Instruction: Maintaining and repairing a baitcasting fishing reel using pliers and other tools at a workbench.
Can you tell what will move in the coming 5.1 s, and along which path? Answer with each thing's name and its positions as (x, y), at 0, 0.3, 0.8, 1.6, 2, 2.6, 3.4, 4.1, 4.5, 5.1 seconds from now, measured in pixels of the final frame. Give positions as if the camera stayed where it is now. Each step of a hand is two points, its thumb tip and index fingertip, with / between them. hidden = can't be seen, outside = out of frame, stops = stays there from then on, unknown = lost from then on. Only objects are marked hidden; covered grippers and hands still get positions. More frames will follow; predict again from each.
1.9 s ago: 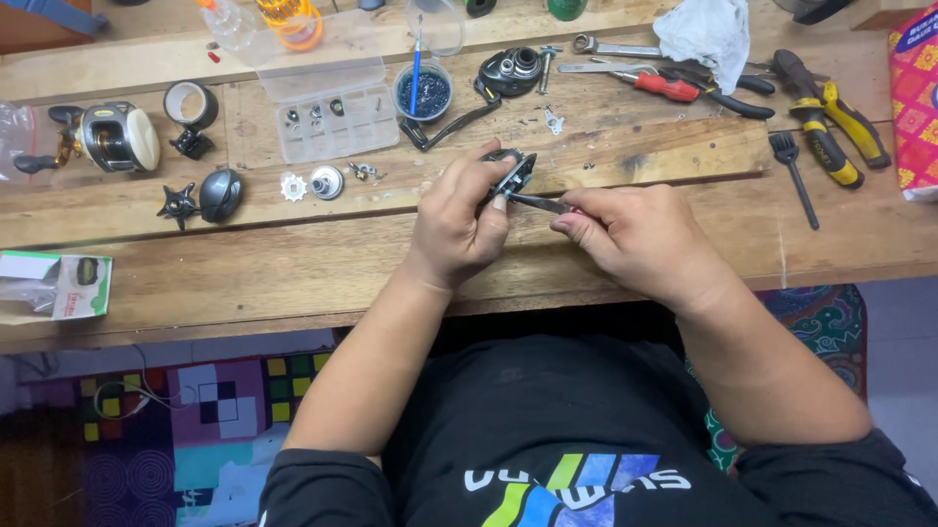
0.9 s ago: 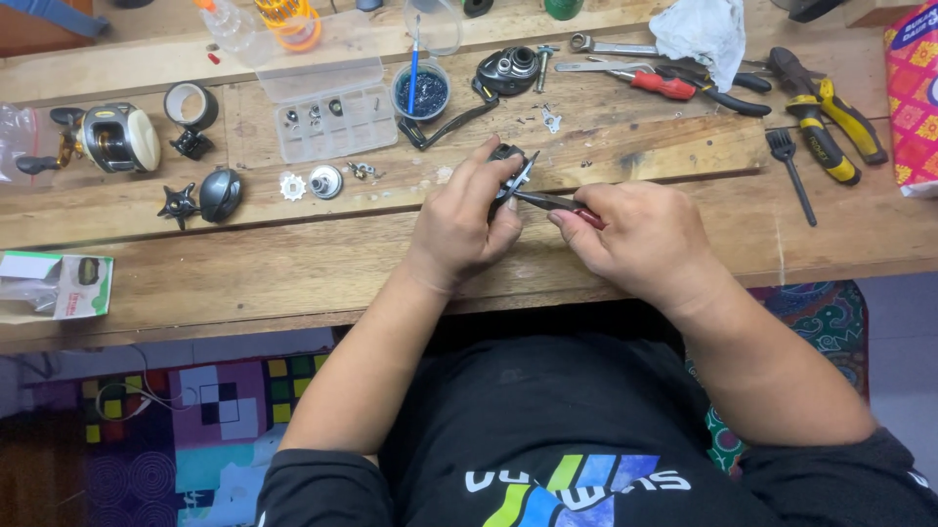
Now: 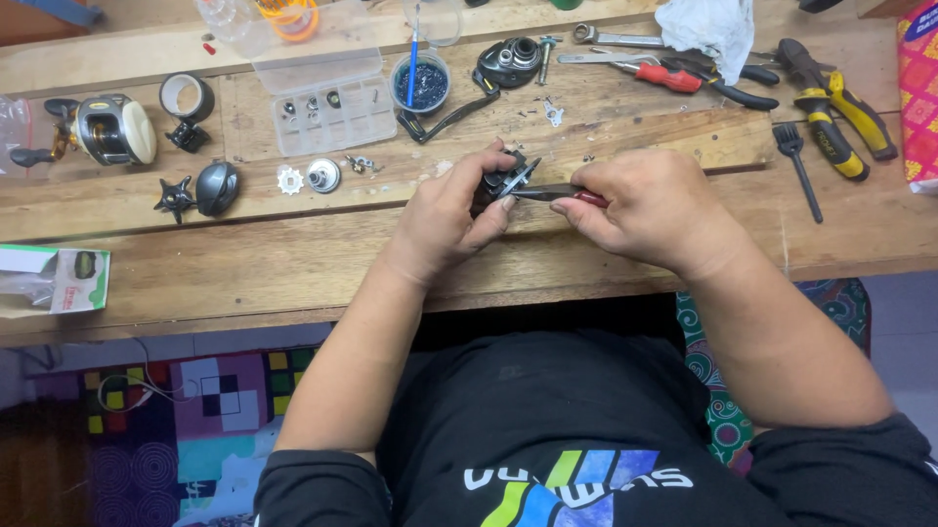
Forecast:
black baitcasting reel frame: (501, 179) (502, 178) (506, 175) (507, 171) (507, 174) (513, 212) (508, 223) (470, 257) (474, 269) (482, 277)
red-handled needle-nose pliers: (579, 193) (579, 190) (580, 188) (580, 190) (589, 193) (609, 198) (590, 197) (577, 211) (577, 221) (581, 222)
left hand: (512, 199)/(509, 160) (511, 198)/(510, 161) (509, 197)/(510, 158) (512, 195)/(512, 180) (509, 195)/(508, 181) (520, 214)/(524, 201) (489, 191)/(503, 174) (487, 215)/(497, 217) (495, 238)/(507, 243) (507, 246)/(513, 248)
right hand: (565, 203)/(578, 188) (567, 202)/(577, 189) (568, 202)/(574, 188) (568, 202)/(574, 186) (573, 200)/(574, 179) (591, 204)/(589, 184) (567, 205)/(564, 187) (556, 219)/(549, 200) (557, 236)/(551, 212) (560, 234)/(556, 208)

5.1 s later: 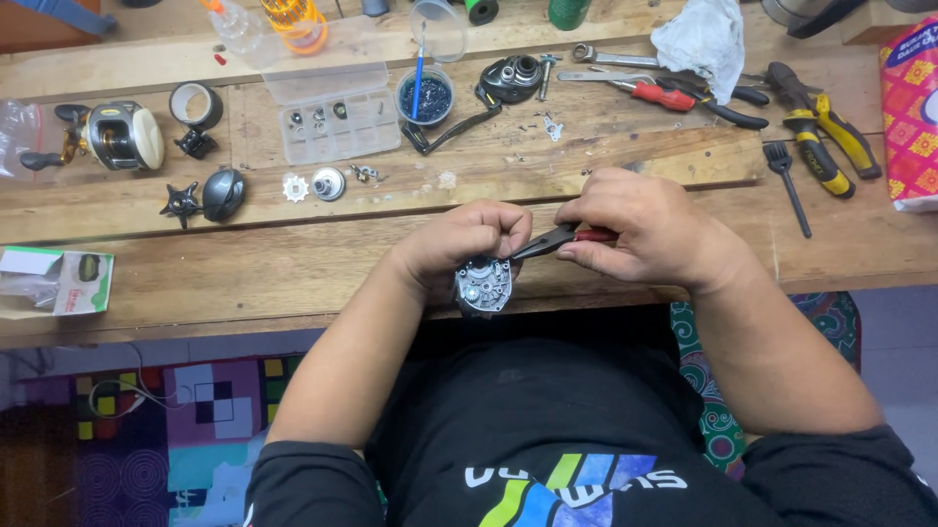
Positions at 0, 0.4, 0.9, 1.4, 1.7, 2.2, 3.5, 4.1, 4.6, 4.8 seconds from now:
black baitcasting reel frame: (484, 285) (483, 284) (482, 280) (486, 273) (485, 271) (500, 270) (505, 187) (492, 166) stops
red-handled needle-nose pliers: (580, 234) (580, 237) (580, 235) (585, 225) (582, 219) (607, 215) (583, 180) (574, 206) (568, 211) (569, 212)
left hand: (508, 256)/(514, 258) (509, 255)/(517, 259) (506, 252)/(513, 254) (511, 238)/(517, 236) (509, 237)/(516, 233) (514, 232)/(514, 231) (499, 199)/(478, 129) (495, 198)/(484, 146) stops
right hand: (560, 245)/(557, 220) (558, 248)/(555, 227) (552, 251)/(565, 221) (550, 241)/(569, 212) (548, 237)/(567, 208) (575, 231)/(588, 198) (537, 181)/(539, 177) (558, 215)/(547, 196) (560, 224)/(548, 204) (559, 223)/(549, 203)

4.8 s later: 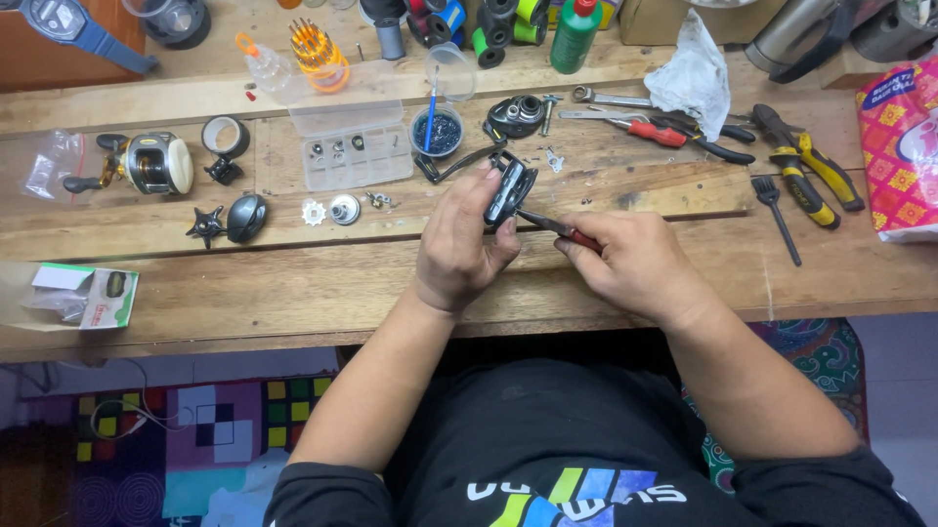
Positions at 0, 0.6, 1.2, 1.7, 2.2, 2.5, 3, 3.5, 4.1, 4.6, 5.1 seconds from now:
black baitcasting reel frame: (509, 192) (516, 201) stops
red-handled needle-nose pliers: (575, 236) (585, 225) (585, 225) (582, 220) (584, 216) (582, 217) (581, 219) (576, 233) (575, 235) stops
left hand: (512, 218)/(500, 172) (521, 220)/(505, 169) (521, 216)/(513, 167) (518, 214)/(512, 160) (520, 218)/(515, 162) (524, 220)/(517, 162) (524, 218)/(505, 156) (519, 217)/(508, 164) stops
right hand: (565, 246)/(556, 227) (576, 236)/(575, 231) (578, 237)/(579, 234) (578, 233)/(582, 231) (583, 228)/(589, 224) (584, 231)/(599, 227) (581, 234)/(599, 231) (568, 243)/(584, 243) (562, 245)/(583, 248) (559, 250)/(570, 259) (558, 252)/(567, 264)

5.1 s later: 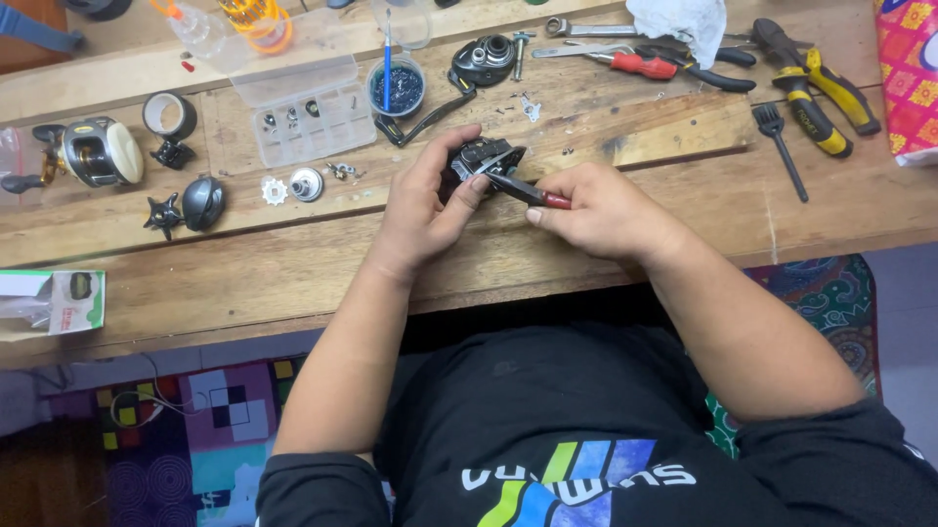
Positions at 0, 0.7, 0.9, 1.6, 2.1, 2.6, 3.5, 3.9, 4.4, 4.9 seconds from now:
black baitcasting reel frame: (484, 167) (483, 170) (485, 167) (472, 158) (458, 151) (464, 153) (479, 173) stops
red-handled needle-nose pliers: (550, 199) (550, 194) (549, 193) (561, 183) (567, 170) (553, 160) (550, 153) (548, 158) (549, 164) (552, 165)
left hand: (480, 174)/(475, 122) (479, 174)/(480, 127) (478, 176)/(479, 128) (445, 163)/(452, 118) (429, 147)/(445, 114) (449, 161)/(449, 117) (481, 192)/(481, 142) (481, 194)/(485, 146) stops
right hand: (535, 213)/(545, 225) (535, 210)/(548, 221) (535, 209)/(550, 219) (535, 203)/(550, 223) (540, 182)/(538, 195) (527, 169)/(519, 152) (561, 136)/(528, 124) (558, 147)/(530, 136) (555, 156)/(535, 139) (551, 163)/(547, 141)

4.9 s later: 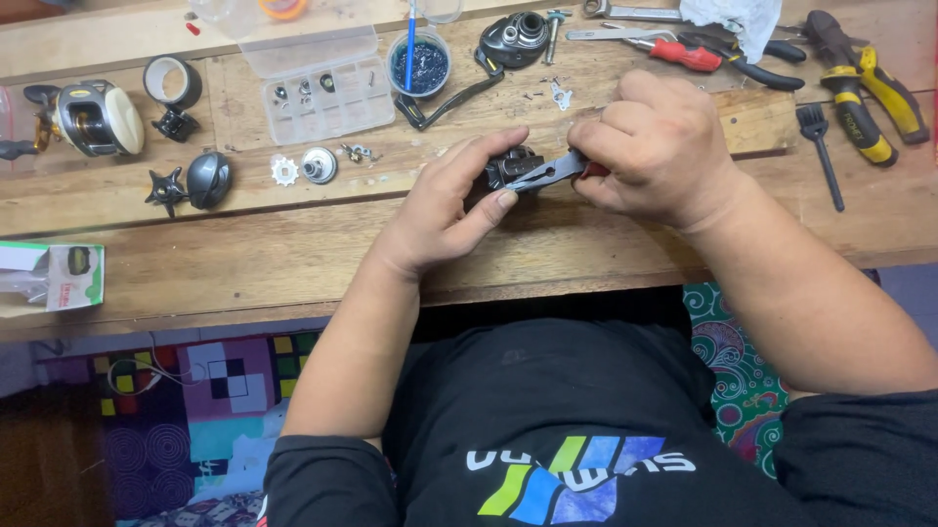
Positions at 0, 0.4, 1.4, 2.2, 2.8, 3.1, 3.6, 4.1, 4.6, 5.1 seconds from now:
black baitcasting reel frame: (511, 171) (509, 167) (519, 153) (529, 161) (529, 167) (524, 171) (526, 176) (527, 177) (532, 181) (530, 171)
left hand: (513, 194)/(521, 135) (516, 195)/(515, 130) (510, 160)/(521, 106) (501, 168)/(530, 117) (503, 181)/(523, 126) (505, 179)/(512, 145) (510, 183)/(519, 157) (518, 187)/(530, 162) (515, 189)/(530, 175) (516, 184)/(531, 165)
right hand: (587, 157)/(586, 134) (589, 153)/(584, 136) (565, 155)/(567, 138) (563, 158)/(570, 141) (574, 159)/(573, 139) (572, 162)/(568, 144) (590, 157)/(573, 138) (598, 161)/(602, 150) (591, 168)/(601, 160) (599, 166)/(609, 158)

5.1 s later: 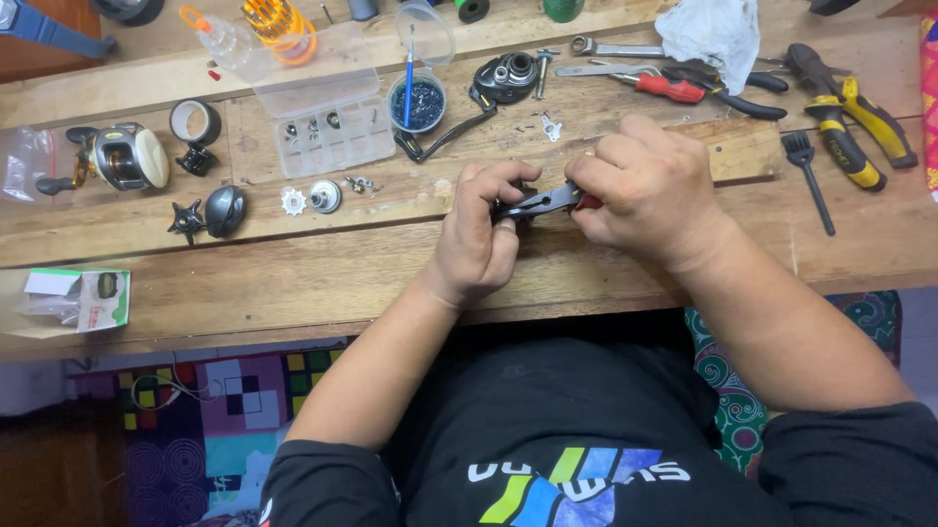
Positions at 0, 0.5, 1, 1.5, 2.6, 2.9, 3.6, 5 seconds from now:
black baitcasting reel frame: (516, 203) (515, 205) (518, 198) (515, 189) (507, 179) (513, 174) (540, 190) (554, 195)
red-handled needle-nose pliers: (583, 195) (584, 188) (582, 176) (595, 158) (617, 142) (609, 139) stops
left hand: (505, 215)/(516, 199) (507, 214)/(517, 186) (500, 205)/(504, 172) (493, 186)/(496, 154) (483, 175)/(483, 147) (488, 177)/(481, 148) (508, 191)/(509, 174) (516, 203)/(518, 202)
right hand: (586, 195)/(594, 189) (585, 191)/(597, 186) (575, 188)/(572, 164) (598, 163)/(582, 146) (593, 159)/(610, 122) (560, 172)/(575, 114) (523, 215)/(518, 161) (563, 220)/(525, 160)

